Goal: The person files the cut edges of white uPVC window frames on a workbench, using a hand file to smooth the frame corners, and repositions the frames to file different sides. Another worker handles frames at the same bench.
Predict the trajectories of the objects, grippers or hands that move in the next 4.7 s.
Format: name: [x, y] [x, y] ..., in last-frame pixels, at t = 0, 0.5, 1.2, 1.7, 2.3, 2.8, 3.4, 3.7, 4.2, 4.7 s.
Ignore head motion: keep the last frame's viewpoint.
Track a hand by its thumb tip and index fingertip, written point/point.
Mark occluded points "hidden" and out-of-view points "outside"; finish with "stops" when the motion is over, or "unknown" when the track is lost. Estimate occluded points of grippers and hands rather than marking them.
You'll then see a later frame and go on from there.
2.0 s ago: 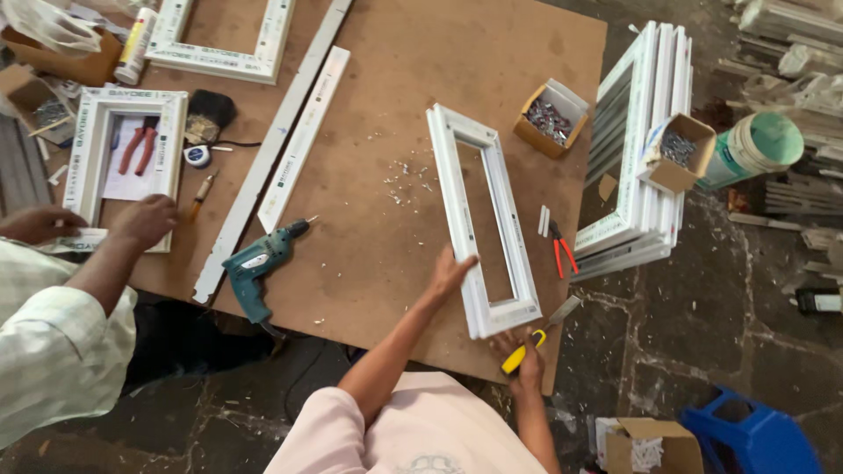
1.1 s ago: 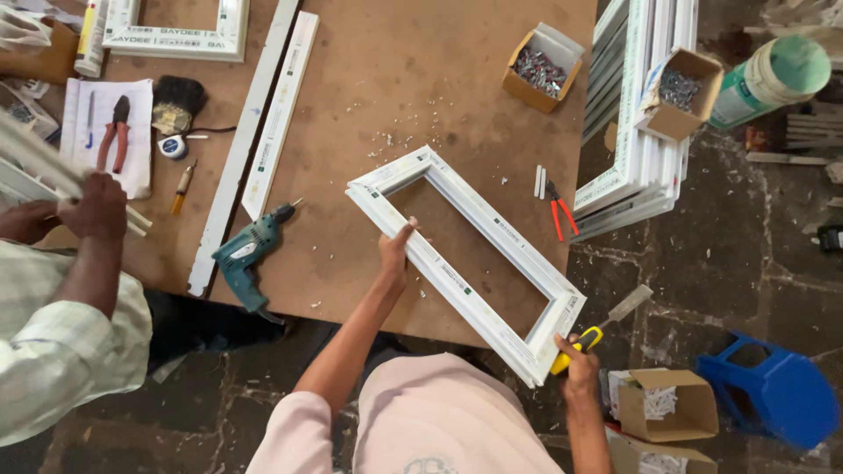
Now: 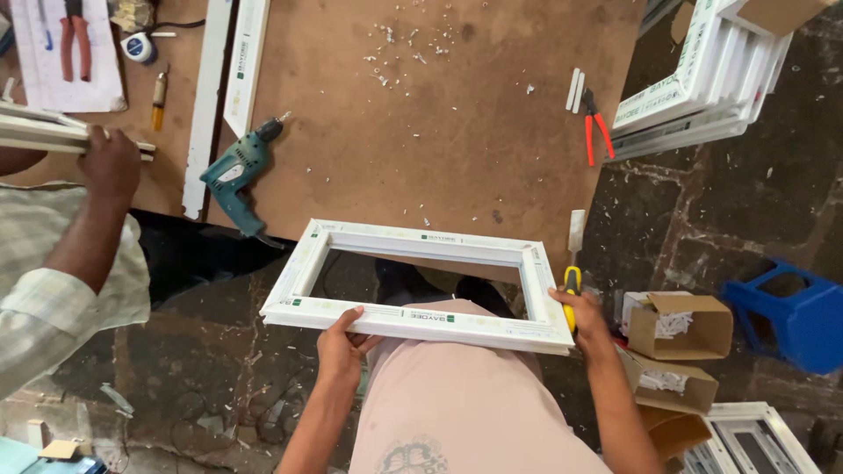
small white uPVC window frame: [419, 284] [408, 232] [416, 165] [430, 191] [438, 169] [428, 163] [441, 170] [441, 169] [434, 165] [434, 164]
yellow-and-black handled file: [573, 269] [562, 233] [564, 189] [560, 216] [495, 200] [403, 164] [398, 164] [396, 164] [395, 165] [384, 157]
left hand: [356, 312]/[360, 311] [352, 260]/[357, 259] [366, 183]/[366, 179] [385, 216]/[392, 220] [394, 200]/[388, 219] [350, 107]/[328, 106] [375, 121]/[338, 108] [378, 127]/[339, 110] [381, 133]/[339, 110] [372, 128]/[341, 114]
right hand: [548, 288]/[551, 288] [529, 245]/[538, 246] [528, 211]/[538, 204] [527, 231]/[538, 232] [481, 227]/[499, 227] [413, 191]/[426, 173] [410, 190]/[417, 175] [408, 192]/[415, 178] [405, 193]/[413, 177] [393, 184]/[400, 169]

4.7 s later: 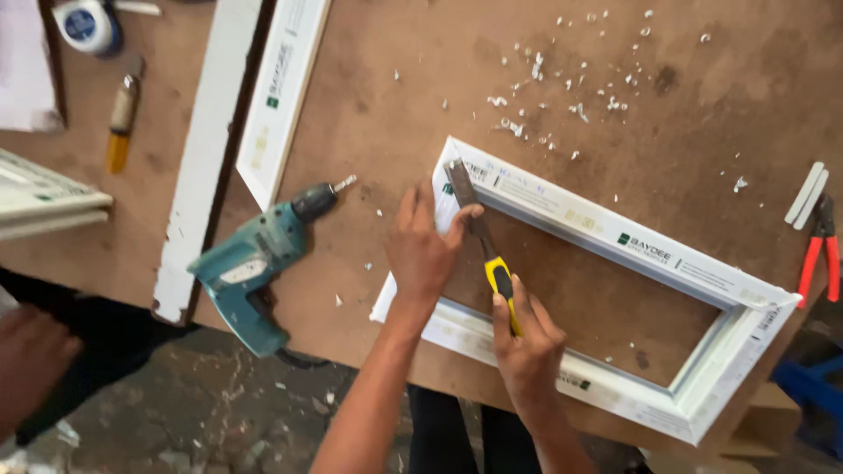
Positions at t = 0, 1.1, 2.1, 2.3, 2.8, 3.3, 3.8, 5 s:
yellow-and-black handled file: [487, 250] [497, 272] [498, 273] [496, 268] [497, 264] [492, 260] [483, 250] [480, 236]
left hand: [479, 208]/[430, 176] [484, 211]/[432, 179] [478, 200]/[431, 188] [484, 205]/[430, 179] [486, 208]/[432, 179] [480, 200]/[435, 190] [470, 184]/[435, 193] [469, 182]/[437, 189]
right hand: [499, 296]/[513, 274] [507, 320]/[521, 295] [510, 319]/[521, 295] [507, 316]/[519, 292] [511, 312]/[521, 288] [502, 308]/[515, 284] [492, 297]/[503, 274] [490, 282]/[502, 262]

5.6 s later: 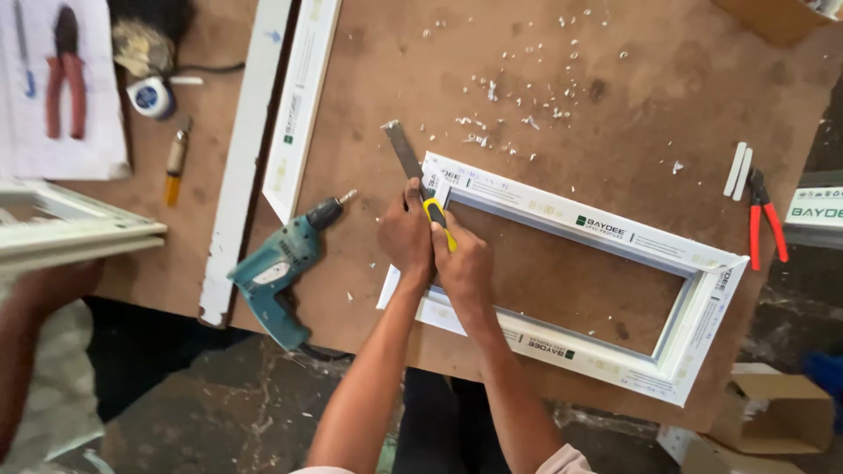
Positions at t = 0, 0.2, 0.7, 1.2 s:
yellow-and-black handled file: [421, 187] [443, 218] [583, 299] [611, 297]
left hand: [414, 180]/[417, 196] [413, 179]/[415, 194] [428, 173]/[407, 187] [433, 205]/[395, 204]
right hand: [437, 231]/[447, 214] [456, 257]/[459, 242] [564, 341]/[571, 321] [602, 337]/[615, 322]

